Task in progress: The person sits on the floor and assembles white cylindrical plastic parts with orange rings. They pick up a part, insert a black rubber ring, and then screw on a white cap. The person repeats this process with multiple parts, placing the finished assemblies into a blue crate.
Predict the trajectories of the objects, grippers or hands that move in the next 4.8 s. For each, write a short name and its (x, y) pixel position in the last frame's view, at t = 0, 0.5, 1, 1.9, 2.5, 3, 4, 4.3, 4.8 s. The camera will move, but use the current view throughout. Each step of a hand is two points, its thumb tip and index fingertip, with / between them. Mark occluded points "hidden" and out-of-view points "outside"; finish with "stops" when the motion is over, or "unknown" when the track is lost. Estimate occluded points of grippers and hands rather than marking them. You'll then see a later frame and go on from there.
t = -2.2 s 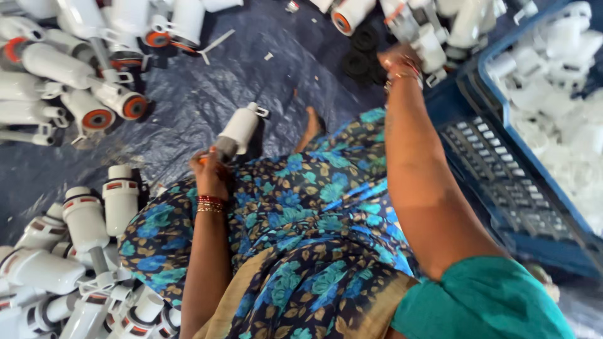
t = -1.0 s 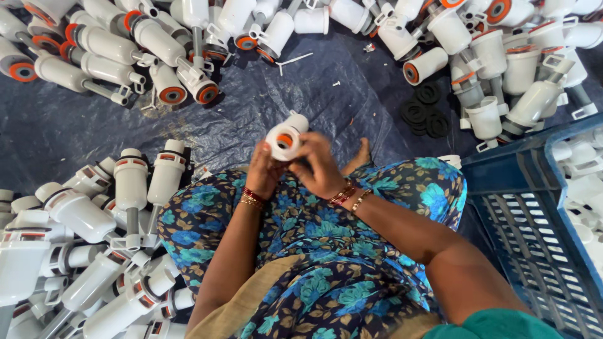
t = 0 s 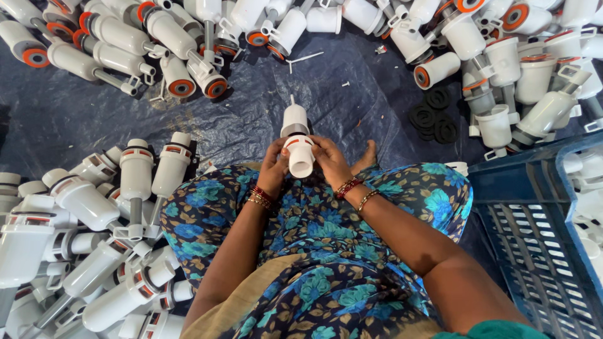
white cylindrical valve body with orange ring: (295, 123) (296, 126) (297, 130) (299, 136) (300, 136) (302, 144) (294, 147) (307, 141) (306, 146)
white slotted cap with tube neck: (300, 157) (302, 159) (302, 167) (303, 178) (301, 179) (301, 185) (285, 171) (296, 176) (301, 179)
left hand: (286, 149)/(289, 139) (291, 153)/(293, 142) (294, 156)/(296, 145) (300, 167)/(299, 158) (296, 168)/(293, 158) (295, 174)/(292, 163) (273, 164)/(279, 157) (280, 167)/(286, 160) (290, 173)/(291, 163)
right hand: (314, 147)/(308, 138) (312, 149)/(309, 138) (303, 156)/(307, 144) (302, 168)/(307, 156) (301, 169)/(304, 156) (305, 173)/(307, 164) (307, 199)/(333, 65) (297, 168)/(298, 147) (311, 170)/(313, 160)

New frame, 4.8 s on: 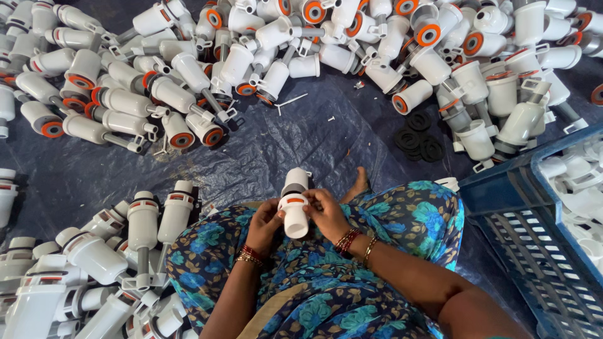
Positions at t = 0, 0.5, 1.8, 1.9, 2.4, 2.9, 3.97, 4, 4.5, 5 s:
white slotted cap with tube neck: (295, 216) (300, 220) (299, 213) (300, 212) (301, 212) (305, 232) (308, 227) (307, 226) (300, 221) (297, 218)
left hand: (283, 211)/(284, 202) (290, 214)/(288, 200) (309, 230)/(290, 191) (308, 233)/(294, 193) (291, 208)/(290, 195) (297, 222)/(300, 206) (300, 218)/(300, 207) (297, 216)/(298, 205) (291, 213)/(292, 201) (286, 211)/(289, 201)
right hand: (302, 206)/(303, 196) (303, 207)/(304, 198) (300, 209)/(302, 191) (305, 206)/(306, 192) (306, 203)/(306, 190) (303, 222)/(306, 208) (307, 214)/(310, 203) stops

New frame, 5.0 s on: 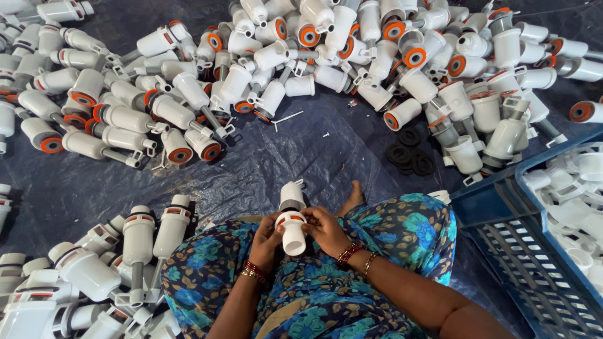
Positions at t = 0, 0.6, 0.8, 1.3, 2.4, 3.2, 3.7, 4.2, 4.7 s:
white slotted cap with tube neck: (292, 233) (294, 228) (296, 230) (294, 226) (283, 234) (298, 221) (297, 221) (299, 228) (296, 226)
left hand: (282, 225)/(284, 216) (294, 242)/(285, 211) (295, 244)/(286, 212) (282, 225)/(283, 211) (273, 228)/(270, 207) (284, 219)/(287, 209) stops
right hand: (301, 226)/(300, 213) (305, 221)/(303, 210) (306, 221)/(303, 209) (305, 220)/(303, 209) (268, 252)/(250, 228) (307, 214)/(306, 201) (306, 214)/(304, 201) (305, 216)/(299, 204) (303, 216)/(298, 202)

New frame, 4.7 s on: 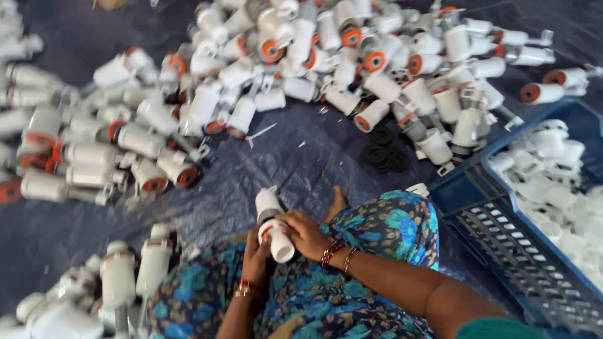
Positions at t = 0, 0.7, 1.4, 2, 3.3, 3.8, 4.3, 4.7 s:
white cylindrical valve body with orange ring: (269, 206) (265, 206) (259, 211) (262, 220) (263, 218) (265, 223) (266, 221) (265, 213)
white slotted cap with tube neck: (277, 240) (278, 242) (274, 243) (278, 256) (278, 253) (285, 262) (283, 256) (281, 246)
left hand: (267, 235)/(267, 224) (268, 238)/(268, 226) (261, 237)/(258, 229) (269, 248)/(265, 238) (268, 246)/(264, 238) (278, 256)/(269, 243) (275, 249)/(267, 239) (270, 242)/(267, 232)
right hand: (283, 228)/(275, 215) (280, 229)/(275, 219) (279, 234)/(275, 222) (282, 245)/(280, 233) (280, 244)/(279, 232) (283, 249)/(283, 238) (283, 242)/(283, 231) (283, 235)/(282, 224)

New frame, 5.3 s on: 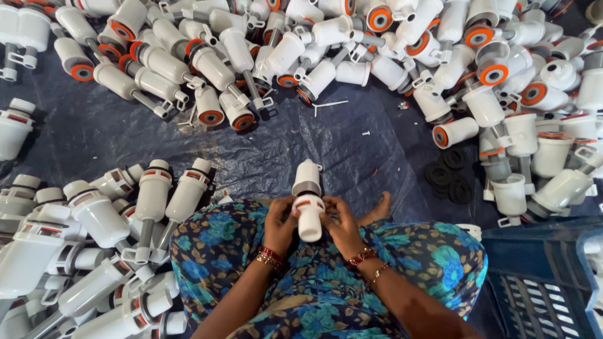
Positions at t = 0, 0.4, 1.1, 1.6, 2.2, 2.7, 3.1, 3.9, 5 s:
white cylindrical valve body with orange ring: (307, 180) (307, 192) (311, 195) (308, 180) (309, 183) (334, 196) (339, 180) (348, 203) (354, 221)
white slotted cap with tube neck: (309, 218) (309, 243) (312, 246) (302, 223) (306, 218) (271, 205) (294, 164) (316, 183) (330, 200)
left hand: (299, 209)/(297, 199) (304, 234)/(307, 218) (304, 238)/(310, 226) (293, 212)/(294, 203) (316, 237)/(299, 196) (227, 198)/(281, 179) (295, 161)/(303, 147) (337, 192)/(335, 164) (350, 213)/(352, 183)
right hand: (320, 214)/(322, 200) (309, 236)/(313, 221) (308, 241)/(313, 227) (314, 220)/(315, 210) (317, 219)/(315, 203) (340, 213)/(347, 159) (335, 198)/(348, 162) (337, 221)/(344, 177) (337, 243)/(343, 190)

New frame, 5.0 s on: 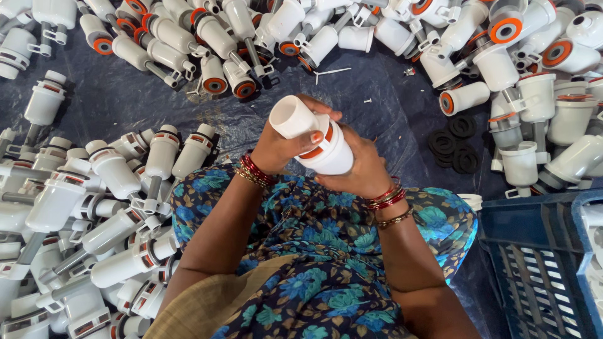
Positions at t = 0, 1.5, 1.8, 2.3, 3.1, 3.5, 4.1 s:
white cylindrical valve body with orange ring: (330, 153) (329, 140) (332, 153) (330, 140) (323, 152) (333, 147) (331, 143)
white slotted cap with tube neck: (301, 126) (306, 111) (309, 123) (308, 112) (311, 123) (310, 127) (305, 129)
left hand: (319, 137)/(325, 112) (316, 116)/(300, 88) (324, 135)/(319, 106) (326, 127)/(312, 99) (324, 141)/(316, 108) (332, 126)/(313, 107) (327, 124)/(306, 105)
right hand: (317, 178)/(323, 127) (312, 166)/(326, 118) (318, 181)/(319, 131) (309, 163)/(325, 114) (302, 174)/(308, 130) (307, 159)/(320, 122) (309, 153)/(324, 118)

